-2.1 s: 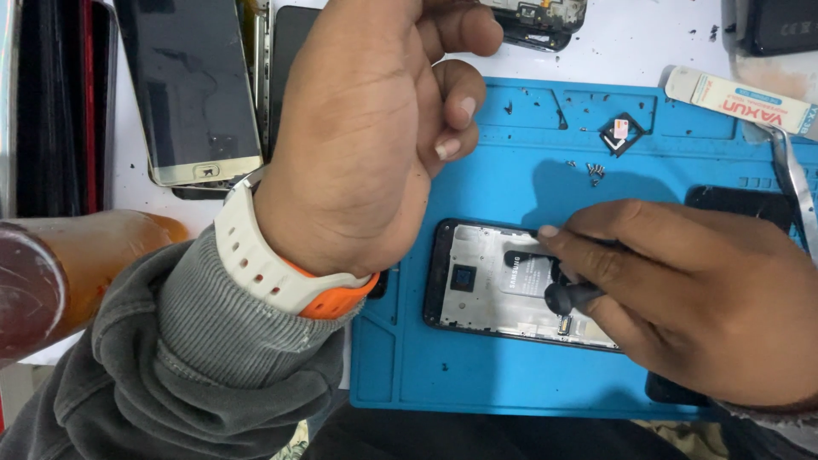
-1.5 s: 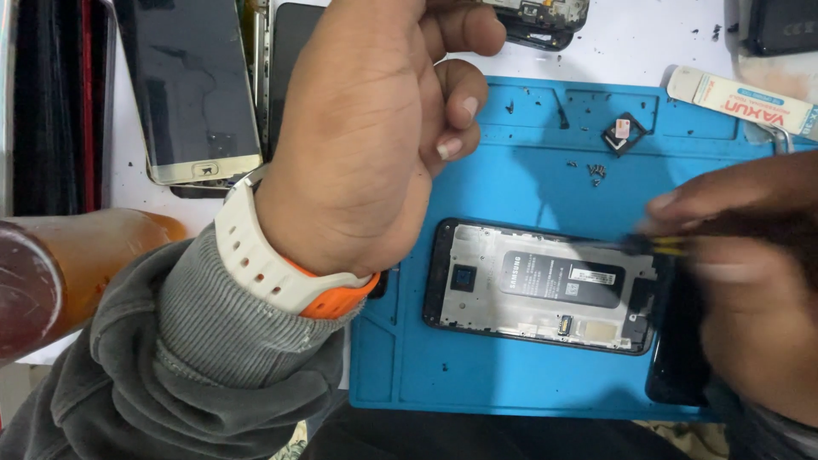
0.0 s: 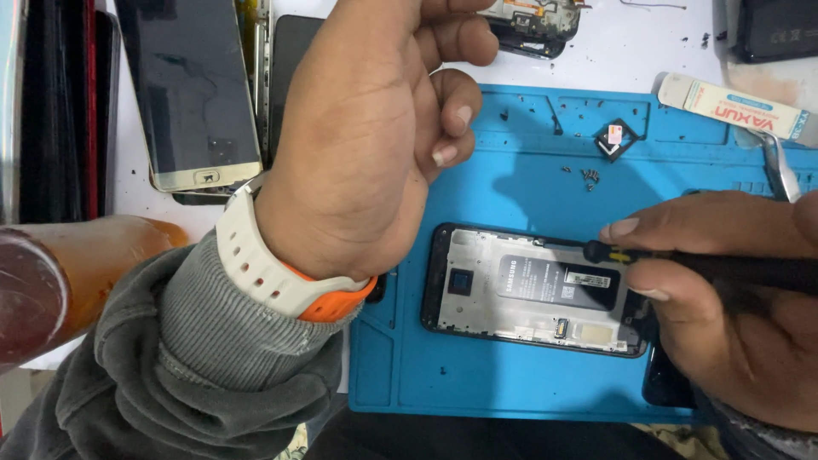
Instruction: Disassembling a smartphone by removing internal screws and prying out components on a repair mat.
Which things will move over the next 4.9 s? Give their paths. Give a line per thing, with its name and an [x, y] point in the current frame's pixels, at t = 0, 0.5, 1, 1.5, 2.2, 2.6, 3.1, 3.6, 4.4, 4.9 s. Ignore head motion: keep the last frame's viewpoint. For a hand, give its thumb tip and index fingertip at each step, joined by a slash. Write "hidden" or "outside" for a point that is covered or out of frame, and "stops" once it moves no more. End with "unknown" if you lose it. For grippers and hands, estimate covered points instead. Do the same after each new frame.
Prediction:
black and yellow precision screwdriver: [684, 263] [685, 261] [656, 282] [646, 290] [654, 292] [661, 294] [638, 282] [639, 298] [624, 282] [618, 274]
right hand: [644, 276]/[623, 233] [643, 278]/[628, 238] [619, 302]/[601, 241] [621, 307]/[590, 244] [620, 303]/[588, 241] [620, 303]/[588, 240] [609, 316]/[620, 271] [612, 301]/[577, 252] [594, 328]/[622, 272] [595, 319]/[601, 234]

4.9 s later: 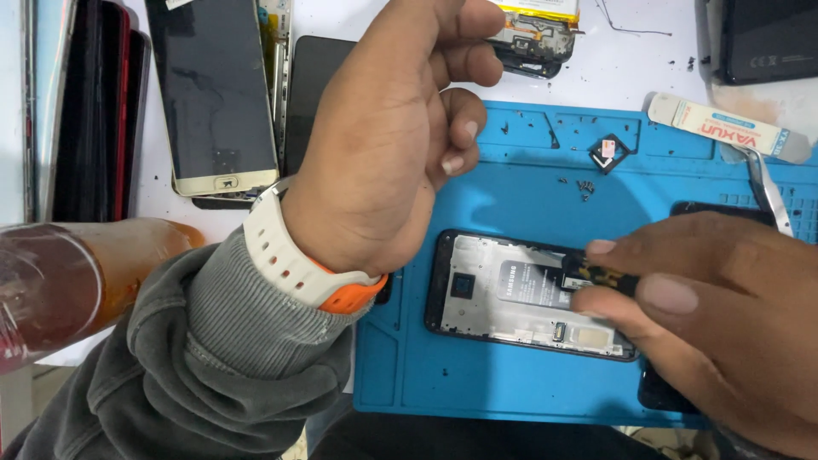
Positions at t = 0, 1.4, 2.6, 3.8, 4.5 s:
black and yellow precision screwdriver: [613, 280] [608, 265] [625, 267] [583, 288] [529, 300]
left hand: [444, 10]/[494, 20] outside/[505, 19] [450, 6]/[503, 18] outside/[503, 17] outside/[502, 19]
right hand: [592, 323]/[596, 242] [601, 316]/[600, 217] [616, 300]/[569, 223] [567, 320]/[533, 276] [542, 336]/[523, 282]

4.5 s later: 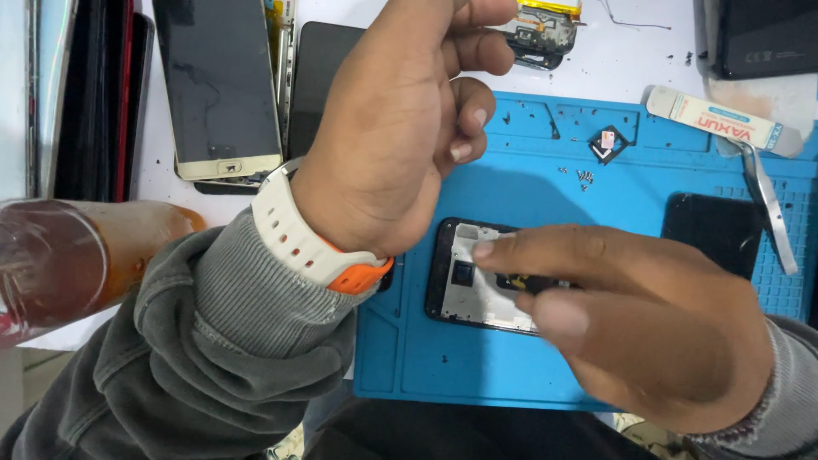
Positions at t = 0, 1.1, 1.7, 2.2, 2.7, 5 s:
black and yellow precision screwdriver: [532, 284] [657, 288] [513, 307] [608, 190] [603, 178] [778, 326]
left hand: outside/[508, 9] outside/[505, 11] outside/[510, 10] outside/[510, 12] outside/[510, 14] outside/[525, 22]
right hand: [543, 320]/[526, 265] [616, 281]/[553, 235] [536, 282]/[502, 259] [605, 206]/[609, 192] [607, 201]/[624, 179] [757, 331]/[726, 289]

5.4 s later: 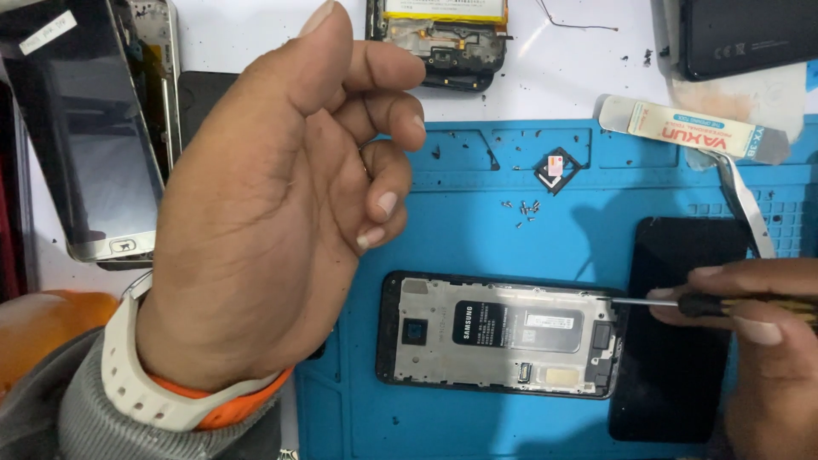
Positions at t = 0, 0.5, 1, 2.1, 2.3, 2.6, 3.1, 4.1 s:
black and yellow precision screwdriver: [754, 308] [745, 307] [736, 326] [725, 370] [724, 365] [730, 370] [729, 369] [710, 362]
left hand: [306, 23]/[415, 72] [317, 22]/[418, 75] [320, 23]/[419, 75] [321, 25]/[421, 76] [321, 30]/[421, 76] stops
right hand: [767, 293]/[713, 280] [747, 289]/[698, 282] [720, 305]/[685, 287] [710, 404]/[677, 330] [713, 383]/[681, 303] [691, 379]/[680, 307] [696, 354]/[665, 305] [685, 368]/[649, 299]

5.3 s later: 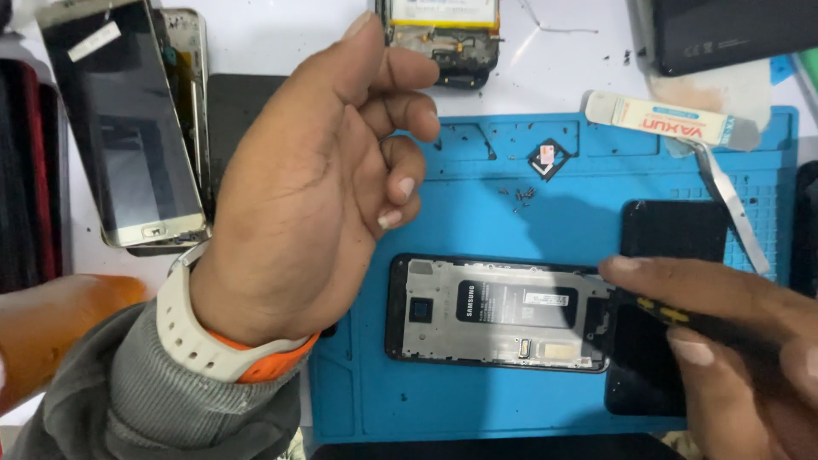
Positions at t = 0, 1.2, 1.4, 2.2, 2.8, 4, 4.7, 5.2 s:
black and yellow precision screwdriver: [697, 325] [691, 333] [679, 320] [540, 333] [517, 221] [607, 248] [586, 298] [709, 256]
opened Samsung phone frame with exposed battery: [501, 313] [501, 313] [501, 313] [473, 333] [476, 326] stops
left hand: [347, 33]/[431, 75] [332, 27]/[419, 69] [329, 32]/[417, 70] [331, 33]/[418, 73] [328, 33]/[420, 69] [337, 39]/[416, 70] [340, 36]/[420, 72] [344, 32]/[422, 69]
right hand: [697, 305]/[621, 277] [652, 332]/[616, 274] [610, 368]/[620, 262] [542, 358]/[521, 278] [546, 208]/[523, 209] [595, 271]/[591, 227] [595, 315]/[576, 250] [735, 233]/[679, 218]

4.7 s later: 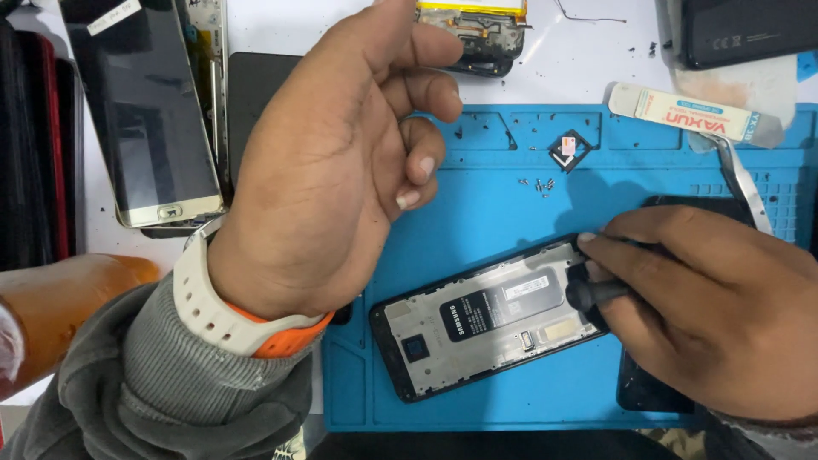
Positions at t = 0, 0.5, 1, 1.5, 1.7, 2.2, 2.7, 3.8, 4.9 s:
black and yellow precision screwdriver: [601, 293] [728, 252] [716, 258] [715, 256] [714, 256] [713, 255] [703, 283] [702, 276] [699, 266]
left hand: [380, 13]/[451, 57] [384, 9]/[453, 54] [387, 8]/[455, 53] [388, 6]/[456, 51] [391, 9]/[455, 50] [391, 12]/[457, 52] [391, 0]/[460, 50] stops
right hand: [609, 309]/[592, 244] [757, 228]/[698, 213] [730, 236]/[681, 245] [724, 241]/[685, 243] [720, 238]/[683, 238] [719, 241]/[683, 235] [672, 295]/[657, 240] [657, 286]/[665, 241] [653, 297]/[693, 250]

